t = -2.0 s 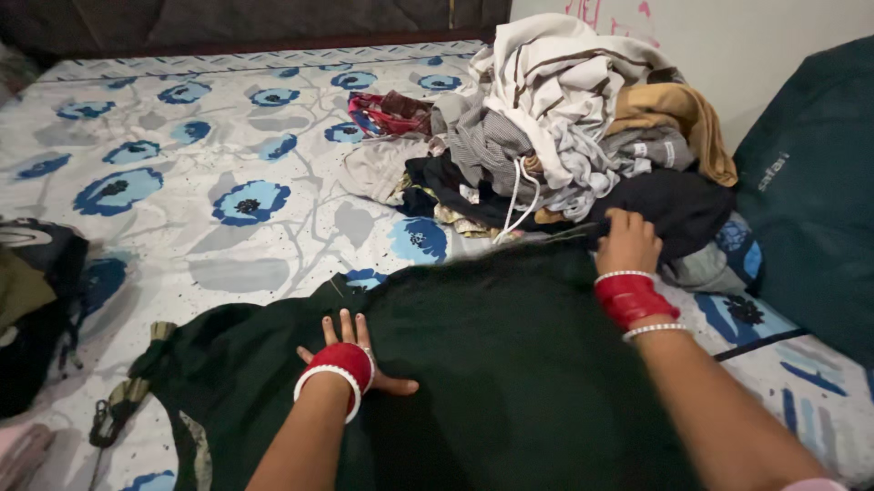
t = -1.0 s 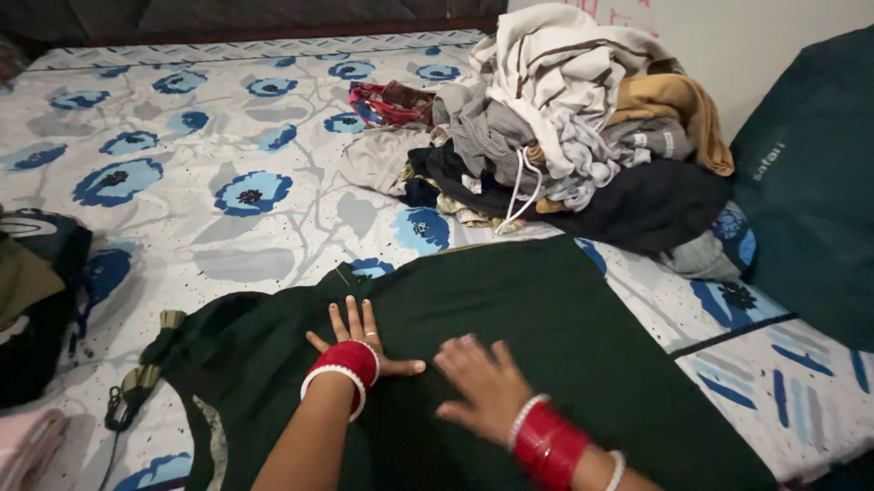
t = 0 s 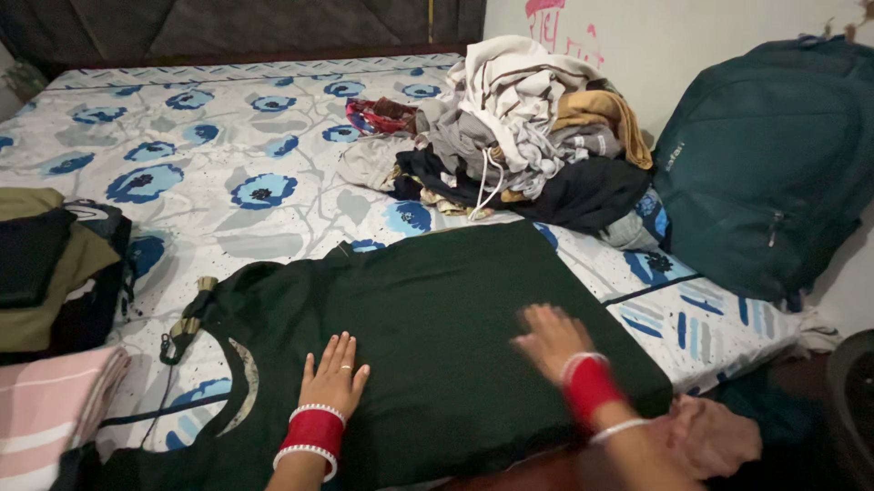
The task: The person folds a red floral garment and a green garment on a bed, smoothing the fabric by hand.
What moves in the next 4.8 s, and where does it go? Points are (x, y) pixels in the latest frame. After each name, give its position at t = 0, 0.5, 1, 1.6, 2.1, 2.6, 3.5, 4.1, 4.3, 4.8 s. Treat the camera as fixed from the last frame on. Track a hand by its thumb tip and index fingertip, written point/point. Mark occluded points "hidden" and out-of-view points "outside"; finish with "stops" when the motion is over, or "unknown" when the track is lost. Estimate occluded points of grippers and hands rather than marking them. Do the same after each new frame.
dark green tunic: (403, 348) (401, 352) (406, 356) (420, 361) (400, 352) (408, 344) (421, 326) (407, 329) stops
left hand: (365, 366)/(350, 337) (363, 370)/(347, 341) (354, 374)/(341, 344) (312, 443)/(297, 399) (194, 381)/(170, 376) (187, 338)/(184, 335) (223, 284)/(201, 292) (179, 299)/(164, 295) (222, 259)/(220, 263) (247, 237)/(237, 233)
right hand: (526, 343)/(537, 316) (397, 387)/(407, 347) (531, 341)/(550, 316) (330, 387)/(338, 347) (337, 350)/(353, 317) (343, 347)/(358, 314) (342, 338)/(358, 307) (341, 343)/(356, 311) (341, 341)/(353, 310) (340, 340)/(349, 306)

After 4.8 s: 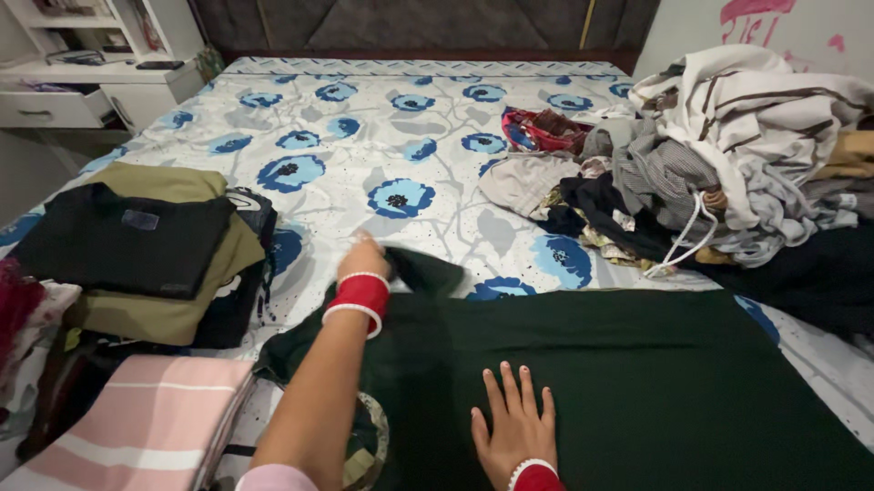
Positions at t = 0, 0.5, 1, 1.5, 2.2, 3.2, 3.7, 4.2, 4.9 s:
dark green tunic: (539, 402) (536, 404) (534, 409) (530, 420) (527, 407) (531, 400) (531, 398) (528, 402) (524, 420)
left hand: (378, 253)/(369, 246) (345, 306)/(336, 297) (265, 323)/(262, 317) (452, 356)/(422, 319) (462, 364)/(414, 317) (450, 351)/(408, 316) (450, 349)/(407, 314) (449, 349)/(406, 315) (448, 339)/(406, 307)
right hand: (475, 412)/(488, 367) (474, 410)/(488, 367) (473, 415)/(490, 377) (475, 411)/(488, 367) (634, 360)/(642, 328) (529, 409)/(507, 358) (593, 340)/(596, 298) (675, 306)/(708, 287) (702, 381)/(729, 352)

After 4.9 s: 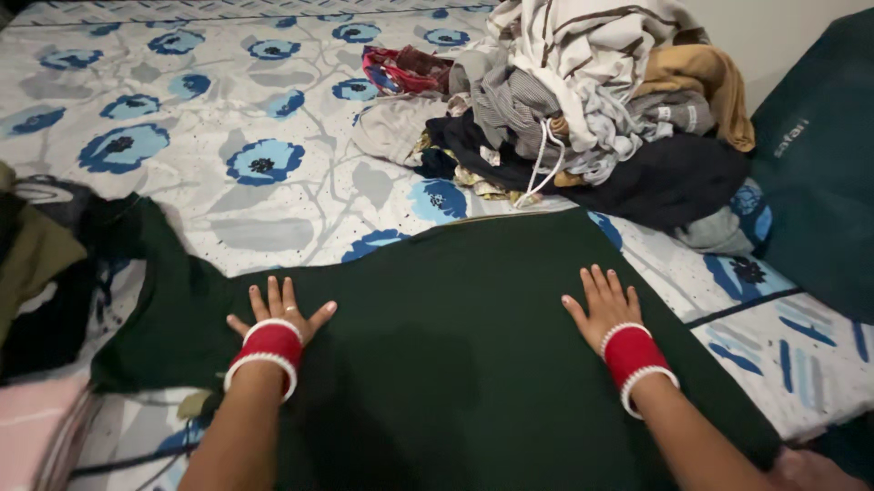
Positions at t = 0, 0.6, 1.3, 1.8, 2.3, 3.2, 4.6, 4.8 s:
dark green tunic: (417, 368) (412, 396) (416, 398) (424, 405) (421, 395) (425, 374) (424, 400) (432, 414)
left hand: (333, 306)/(285, 281) (340, 421)/(301, 379) (332, 431)/(300, 388) (331, 434)/(298, 391) (332, 432)/(297, 388) (355, 387)/(296, 351) (381, 442)/(329, 381) outside/(365, 448)
right hand: (566, 301)/(586, 271) (492, 348)/(517, 310) (671, 374)/(704, 340) outside/(385, 440) (652, 361)/(685, 329) (588, 295)/(607, 262) (492, 356)/(506, 317) (408, 446)/(412, 381)

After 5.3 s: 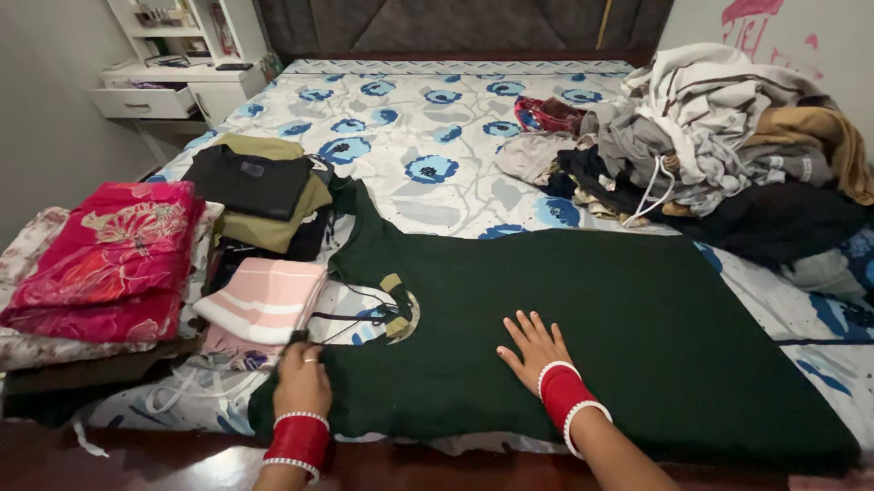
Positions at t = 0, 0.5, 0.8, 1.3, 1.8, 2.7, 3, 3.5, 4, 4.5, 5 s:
dark green tunic: (526, 334) (529, 334) (531, 334) (531, 335) (532, 338) (528, 335) (520, 333) (515, 310) (518, 301) stops
left hand: (322, 365)/(315, 351) (319, 367)/(290, 366) (300, 358)/(279, 352) (398, 412)/(390, 403) (346, 393)/(344, 395) (376, 424)/(361, 412) (415, 417)/(425, 389) (368, 375)/(387, 368) (391, 327)/(393, 324) (403, 321)/(395, 319) (400, 324)/(390, 324)
right hand: (500, 352)/(508, 319) (503, 353)/(512, 321) (503, 352)/(513, 320) (504, 352)/(513, 321) (504, 354)/(513, 324) (499, 371)/(513, 334) (486, 448)/(485, 385) (685, 407)/(672, 388) (771, 332)/(773, 325) (757, 309)/(766, 313) (732, 320)/(762, 314)

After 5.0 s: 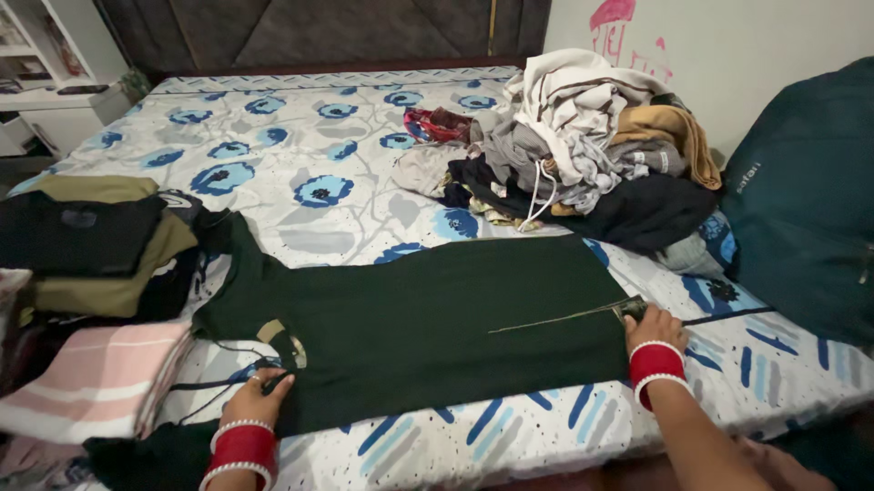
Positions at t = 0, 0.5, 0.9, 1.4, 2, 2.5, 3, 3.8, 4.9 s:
dark green tunic: (417, 334) (420, 335) (418, 333) (421, 328) (416, 330) (408, 331) (417, 332) (422, 348) (424, 358)
left hand: (287, 381)/(277, 382) (387, 366)/(395, 356) (457, 391)/(432, 347) (479, 404)/(483, 356) (476, 393)/(462, 351) (481, 405)/(458, 349) (487, 408)/(461, 349) (344, 443)/(372, 400) (191, 488)/(203, 430)
right hand: (627, 319)/(652, 309) (506, 373)/(512, 334) (549, 364)/(553, 331) (562, 375)/(553, 345) (526, 333)/(523, 316) (493, 365)/(492, 323) (592, 387)/(592, 337) (711, 348)/(687, 317) (352, 468)/(343, 417)

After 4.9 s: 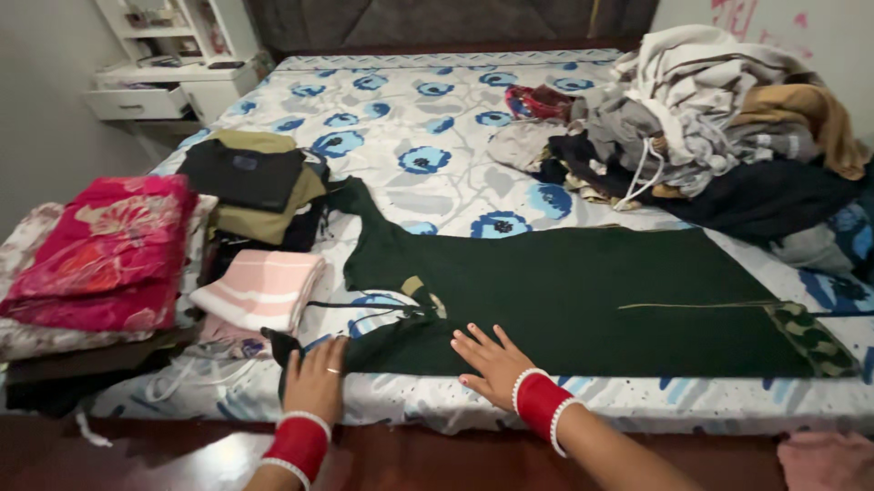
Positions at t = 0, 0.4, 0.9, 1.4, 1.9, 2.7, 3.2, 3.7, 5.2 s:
left hand: (334, 377)/(344, 334) (296, 354)/(285, 352) (379, 305)/(373, 307) (342, 352)/(330, 355) (412, 365)/(396, 328) (422, 363)/(379, 322) (424, 360)/(381, 324) (423, 366)/(399, 340) (447, 363)/(427, 329)
right hand: (462, 381)/(454, 341) (432, 386)/(427, 344) (431, 384)/(428, 341) (434, 383)/(431, 340) (436, 382)/(438, 336) (433, 269)/(452, 252) (416, 202)/(421, 196) (477, 236)/(473, 228) (453, 208)/(447, 191)

